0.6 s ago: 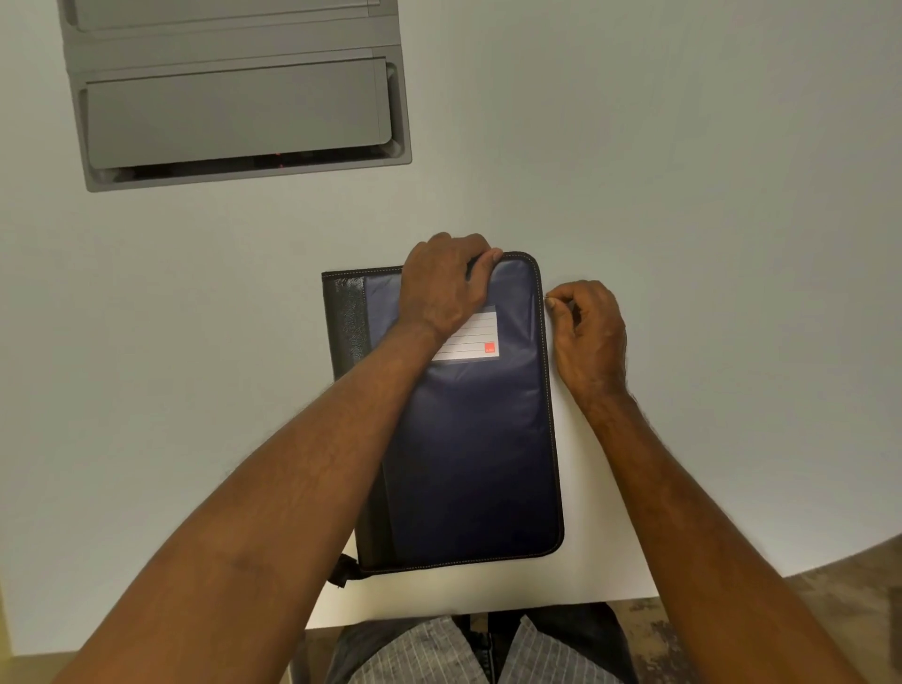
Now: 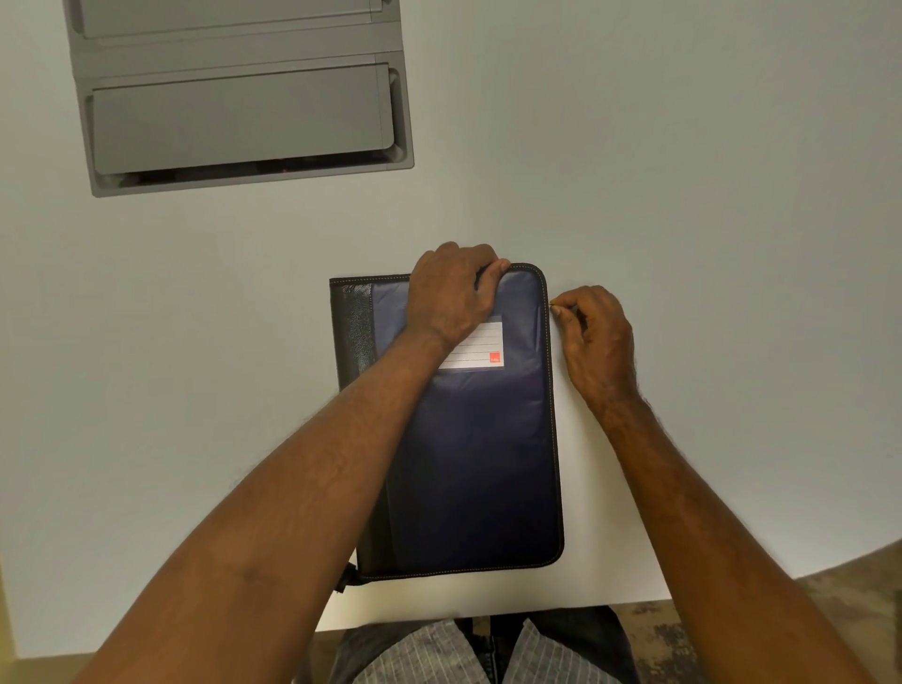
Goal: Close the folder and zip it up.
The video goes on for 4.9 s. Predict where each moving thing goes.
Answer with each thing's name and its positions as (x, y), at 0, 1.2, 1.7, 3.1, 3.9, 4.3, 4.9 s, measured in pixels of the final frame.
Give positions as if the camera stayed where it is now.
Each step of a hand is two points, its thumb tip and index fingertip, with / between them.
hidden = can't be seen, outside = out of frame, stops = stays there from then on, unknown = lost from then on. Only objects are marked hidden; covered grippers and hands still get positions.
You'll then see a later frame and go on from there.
left hand: (497, 257)/(487, 278) (528, 252)/(510, 269) (531, 254)/(523, 267) (515, 254)/(518, 264) (504, 252)/(511, 263) stops
right hand: (565, 308)/(560, 311) (555, 281)/(547, 282) (564, 294)/(558, 299) (547, 271)/(555, 269) (563, 347)/(556, 352) (570, 384)/(558, 393) (538, 286)/(519, 274)

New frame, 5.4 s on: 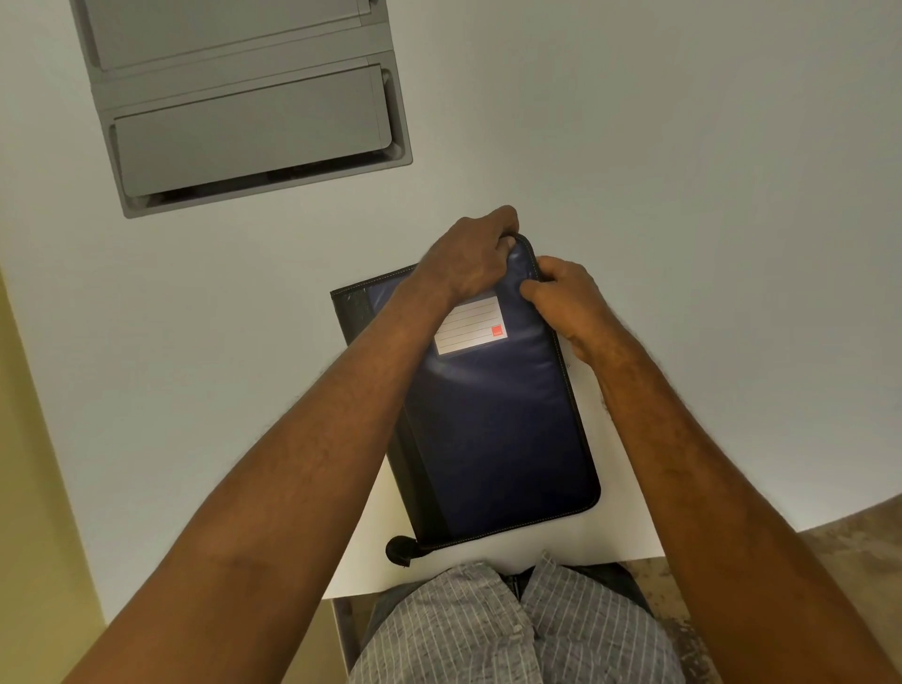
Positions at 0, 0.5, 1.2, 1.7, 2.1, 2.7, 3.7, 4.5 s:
left hand: (502, 234)/(507, 238) (505, 238)/(504, 239) (514, 241)/(509, 240) (528, 255)/(527, 254) (522, 257)/(525, 254) (472, 266)/(454, 251) (388, 336)/(355, 320) (425, 441)/(385, 422)
right hand: (524, 278)/(521, 281) (555, 296)/(542, 282) (582, 372)/(578, 376) (567, 285)/(563, 287) (540, 244)/(534, 243) (486, 239)/(481, 238) (341, 274)/(338, 263) (569, 415)/(581, 402)

